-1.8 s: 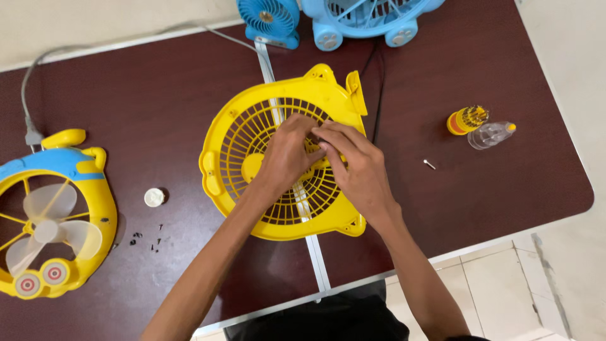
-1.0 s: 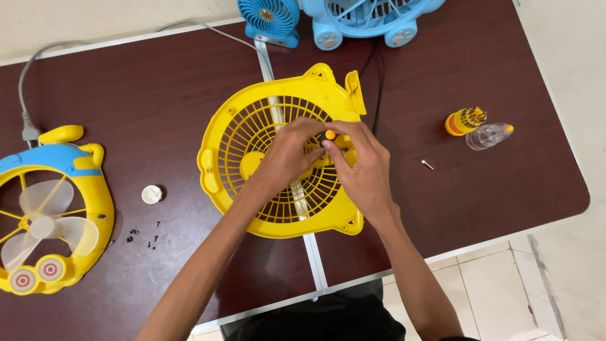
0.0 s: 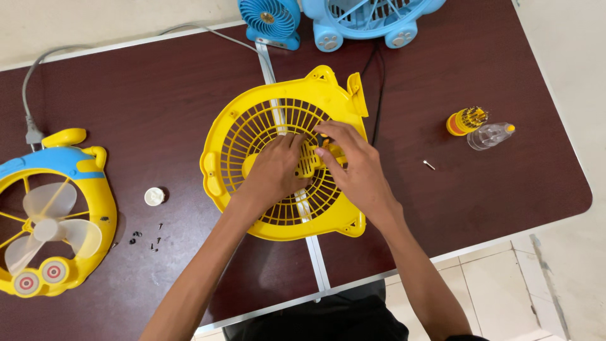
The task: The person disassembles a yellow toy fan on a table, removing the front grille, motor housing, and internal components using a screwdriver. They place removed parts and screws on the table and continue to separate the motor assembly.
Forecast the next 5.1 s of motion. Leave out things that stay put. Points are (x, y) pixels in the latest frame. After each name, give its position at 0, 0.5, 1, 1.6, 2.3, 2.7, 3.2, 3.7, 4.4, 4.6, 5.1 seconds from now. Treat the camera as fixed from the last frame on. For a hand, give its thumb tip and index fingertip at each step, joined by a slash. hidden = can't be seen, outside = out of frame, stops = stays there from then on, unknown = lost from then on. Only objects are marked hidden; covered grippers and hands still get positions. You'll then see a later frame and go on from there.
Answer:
right hand: (320, 150)/(319, 128) (319, 149)/(321, 130) (320, 149)/(315, 132) (318, 147)/(329, 130) (316, 148)/(318, 128) (322, 154)/(311, 140) (318, 147)/(326, 128) (319, 154)/(309, 128) (324, 161)/(306, 139) (311, 153)/(308, 133) (321, 151)/(323, 133)

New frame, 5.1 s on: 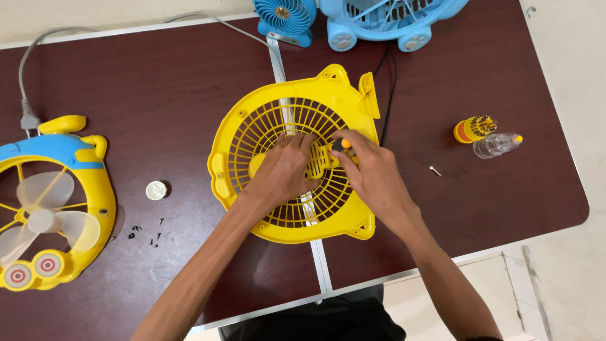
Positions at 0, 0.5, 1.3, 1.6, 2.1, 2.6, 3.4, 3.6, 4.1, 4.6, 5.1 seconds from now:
right hand: (335, 153)/(338, 135) (330, 155)/(342, 139) (324, 156)/(343, 133) (330, 150)/(345, 140) (339, 160)/(330, 136) (328, 152)/(344, 134) (325, 151)/(347, 130) (326, 153)/(357, 150) (339, 160)/(337, 139) (326, 155)/(350, 142) (344, 162)/(336, 146)

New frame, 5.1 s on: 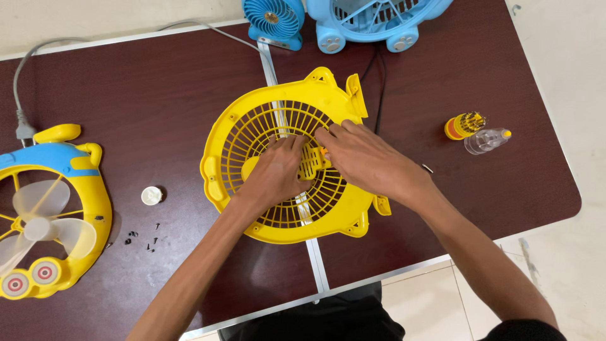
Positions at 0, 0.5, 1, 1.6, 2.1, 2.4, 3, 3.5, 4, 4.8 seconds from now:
right hand: (336, 158)/(328, 144) (312, 155)/(333, 135) (323, 151)/(333, 138) (316, 153)/(332, 130) (322, 154)/(332, 147) (341, 164)/(321, 139) (320, 151)/(345, 147) (332, 160)/(323, 142) (316, 152)/(336, 135) (338, 161)/(322, 142)

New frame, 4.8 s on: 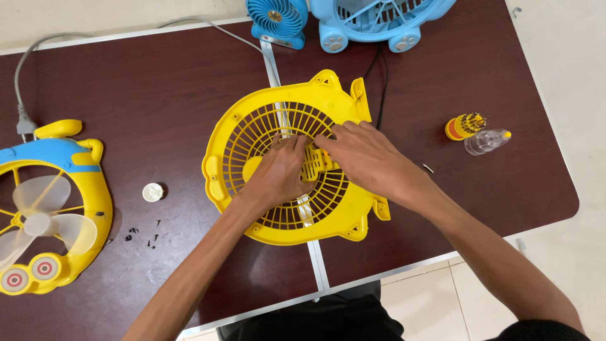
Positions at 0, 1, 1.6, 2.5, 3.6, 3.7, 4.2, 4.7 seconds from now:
left hand: (313, 186)/(307, 145) (311, 185)/(307, 143) (324, 184)/(317, 143) (322, 174)/(319, 147) stops
right hand: (341, 160)/(325, 141) (334, 162)/(329, 140) (323, 156)/(338, 141) (333, 158)/(330, 134) (332, 161)/(331, 140) (333, 160)/(330, 137) (332, 160)/(325, 136) (337, 156)/(333, 138)

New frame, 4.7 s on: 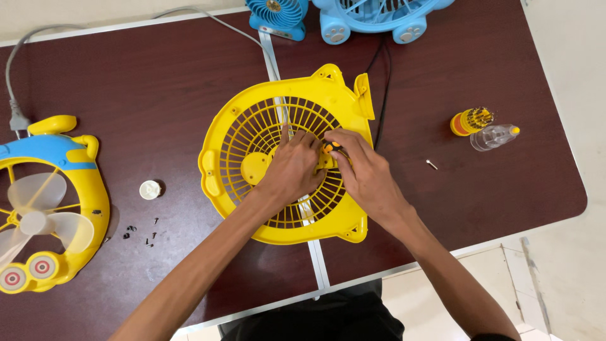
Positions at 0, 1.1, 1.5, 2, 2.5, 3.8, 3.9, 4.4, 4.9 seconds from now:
right hand: (335, 154)/(331, 136) (332, 157)/(324, 138) (326, 157)/(325, 138) (330, 155)/(332, 137) (322, 161)/(319, 139) (321, 162)/(327, 142) (320, 163)/(326, 143) (329, 162)/(325, 140) (324, 156)/(322, 139)

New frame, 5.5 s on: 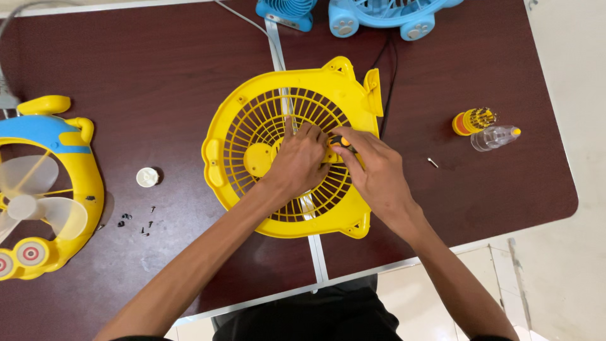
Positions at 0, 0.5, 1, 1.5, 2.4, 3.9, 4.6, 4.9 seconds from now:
black and orange screwdriver: (341, 141) (340, 142) (360, 132) (362, 134) (349, 125) (184, 160) (139, 191) (104, 213)
yellow slotted motor cover: (289, 157) (289, 157) (291, 154) (291, 154) (271, 148) (157, 181) (134, 188) (134, 188)
left hand: (324, 167)/(322, 140) (328, 167)/(326, 136) (326, 165)/(321, 142) (321, 180)/(326, 139) (290, 170)/(283, 104) (209, 169)/(154, 146) (137, 211)/(102, 198) (115, 237)/(103, 225)
right hand: (336, 149)/(339, 129) (336, 151)/(336, 131) (359, 136)/(364, 119) (364, 134)/(368, 120) (360, 125)/(364, 108) (185, 166)/(193, 153) (146, 196)/(150, 185) (121, 213)/(104, 211)

